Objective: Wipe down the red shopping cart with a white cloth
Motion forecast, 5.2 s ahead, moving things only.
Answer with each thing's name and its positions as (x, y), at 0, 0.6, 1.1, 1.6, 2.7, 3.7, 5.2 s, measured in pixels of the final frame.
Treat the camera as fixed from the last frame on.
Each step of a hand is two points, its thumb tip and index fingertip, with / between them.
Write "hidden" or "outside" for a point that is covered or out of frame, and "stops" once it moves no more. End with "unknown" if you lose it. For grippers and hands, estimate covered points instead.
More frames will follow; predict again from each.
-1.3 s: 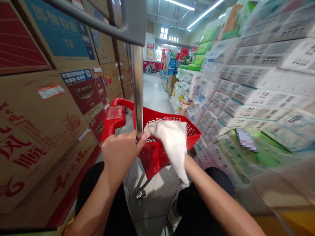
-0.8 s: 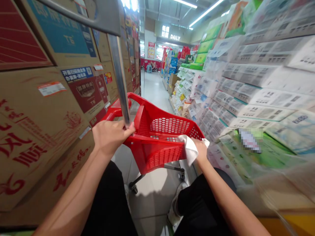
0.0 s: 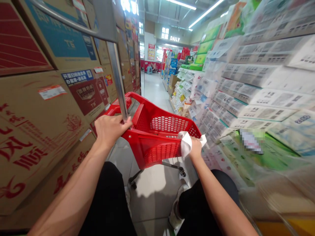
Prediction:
red shopping cart: (155, 136) (157, 133) (157, 133) (156, 135) (149, 133) (148, 132) (156, 133)
white cloth: (190, 144) (148, 139) (177, 141) (175, 144) (185, 139) (168, 141) (181, 140)
left hand: (128, 118)/(122, 124) (133, 117)/(126, 120) (133, 116)/(127, 119) (128, 116)/(122, 120) (119, 116)/(113, 119) (122, 116)/(116, 119) (134, 118)/(129, 119)
right hand: (185, 140)/(186, 142) (145, 136)/(150, 132) (168, 136)/(173, 136) (171, 139)/(175, 138) (179, 137)/(181, 139) (161, 131)/(162, 135) (177, 133)/(179, 137)

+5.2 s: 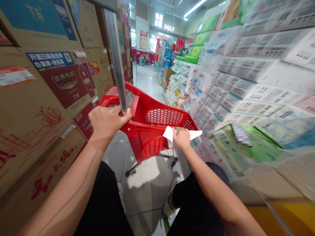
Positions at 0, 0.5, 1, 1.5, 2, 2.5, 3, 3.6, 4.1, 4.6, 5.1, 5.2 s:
red shopping cart: (152, 128) (158, 125) (149, 128) (153, 126) (151, 128) (154, 127) (157, 126) (151, 126) (157, 125) (150, 126) stops
white cloth: (177, 135) (156, 134) (183, 138) (147, 133) (184, 136) (159, 138) (176, 135) (182, 136) (148, 134) (181, 134) (145, 131) (152, 133)
left hand: (126, 111)/(120, 113) (135, 111)/(129, 113) (117, 108)/(111, 111) (128, 111)/(122, 115) (127, 110)/(122, 113) (127, 110)/(121, 113) (135, 110)/(129, 112) (124, 107)/(119, 110) (131, 109)/(125, 110) (121, 107)/(118, 108) (127, 107)/(121, 109) (124, 107)/(118, 109)
right hand: (173, 128)/(175, 132) (153, 124)/(153, 128) (181, 133)/(182, 136) (146, 127)/(147, 127) (181, 130)/(181, 132) (157, 135)/(160, 125) (167, 131)/(170, 127) (179, 131)/(181, 132) (145, 121)/(148, 127) (178, 126)/(180, 132) (143, 119)/(145, 125) (150, 122)/(153, 128)

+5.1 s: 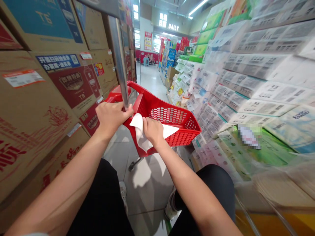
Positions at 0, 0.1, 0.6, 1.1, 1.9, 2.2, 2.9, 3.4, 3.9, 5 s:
red shopping cart: (154, 123) (153, 125) (149, 127) (154, 124) (154, 124) (147, 126) (152, 126) stops
white cloth: (147, 131) (153, 133) (185, 136) (155, 134) (146, 133) (170, 135) (146, 135) (183, 137) (143, 137) (179, 134)
left hand: (128, 107)/(123, 109) (125, 107)/(120, 109) (120, 108)/(115, 110) (125, 107)/(120, 110) (128, 108)/(122, 110) (117, 105)/(110, 109) (127, 110)/(121, 113) (117, 106)/(113, 110) (120, 109)/(116, 114) (127, 109)/(122, 112)
right hand: (145, 119)/(147, 125) (151, 122)/(155, 128) (182, 130)/(184, 134) (152, 124)/(156, 128) (141, 118)/(142, 125) (168, 127)/(170, 131) (145, 122)/(147, 128) (184, 130)/(184, 135) (145, 125)/(147, 130) (176, 127)/(177, 131)

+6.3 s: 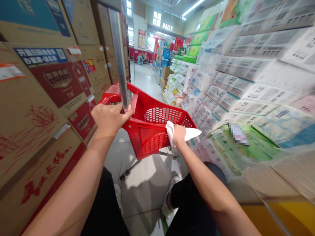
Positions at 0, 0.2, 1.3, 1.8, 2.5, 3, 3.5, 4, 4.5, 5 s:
red shopping cart: (149, 126) (153, 123) (149, 124) (149, 126) (146, 124) (138, 123) (133, 127) (137, 128) (147, 123) (152, 123)
white cloth: (177, 134) (151, 132) (152, 132) (182, 134) (178, 133) (168, 140) (139, 165) (135, 166) (140, 153) (152, 152)
left hand: (127, 109)/(122, 112) (137, 111)/(131, 114) (129, 107)/(122, 110) (120, 104)/(116, 107) (115, 102)/(108, 106) (110, 105)/(91, 94) (121, 127)/(101, 115) (119, 121)/(110, 108) (128, 142)/(129, 127) (136, 138)/(128, 124)
right hand: (169, 126)/(171, 130) (145, 121)/(148, 124) (149, 121)/(152, 125) (176, 127)/(178, 131) (174, 127)/(176, 131) (166, 137)/(168, 138) (137, 167)/(142, 159) (135, 169)/(142, 165) (137, 155)/(141, 152) (145, 153)/(149, 150)

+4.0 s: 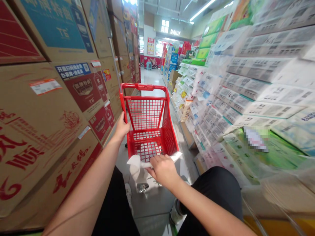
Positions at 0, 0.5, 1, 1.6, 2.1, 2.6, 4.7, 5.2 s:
red shopping cart: (149, 130) (157, 125) (162, 125) stops
white cloth: (147, 167) (151, 154) (162, 153) (162, 155) (161, 157) (161, 154) (166, 153) (160, 155)
left hand: (132, 124)/(124, 112) (140, 143)/(141, 129) (147, 140)/(140, 126) (148, 141)/(141, 127) (148, 143)/(142, 126) (150, 141)/(146, 126) (152, 141)/(149, 130) (145, 139)/(144, 130)
right hand: (146, 169)/(153, 166) (148, 156)/(152, 154) (156, 154)/(160, 151) (165, 150)/(167, 153) (161, 153)/(163, 153) (152, 152)/(154, 151) (157, 155)/(160, 153) (157, 154)/(160, 153)

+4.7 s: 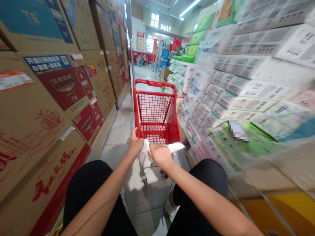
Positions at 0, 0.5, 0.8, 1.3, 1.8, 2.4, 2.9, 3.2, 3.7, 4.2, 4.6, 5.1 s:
red shopping cart: (155, 122) (154, 122) (154, 121) (153, 122) (149, 124) (154, 124) (151, 125) (152, 127) (154, 129) (158, 131) (160, 128) (161, 129)
white cloth: (157, 149) (152, 151) (153, 149) (152, 152) (149, 152) (154, 154) (151, 153) (162, 144) (157, 146) (160, 145) (172, 140) (159, 147)
left hand: (143, 138)/(140, 127) (136, 137)/(135, 127) (138, 136)/(137, 127) (134, 138)/(133, 128) (127, 138)/(127, 126) (136, 141)/(136, 131) (123, 137)/(125, 127) (118, 134)/(123, 124) (146, 148)/(146, 140) (145, 151)/(147, 142) (142, 151)/(137, 147) (147, 150)/(139, 151)
right hand: (149, 151)/(152, 150) (148, 151)/(152, 149) (150, 149)/(154, 147) (147, 151)/(150, 150) (148, 153)/(152, 151) (149, 153)/(151, 152) (151, 159)/(154, 155) (162, 139)/(164, 135) (151, 146)/(154, 140) (153, 146)/(161, 141) (166, 138)/(174, 136) (150, 145)/(160, 141)

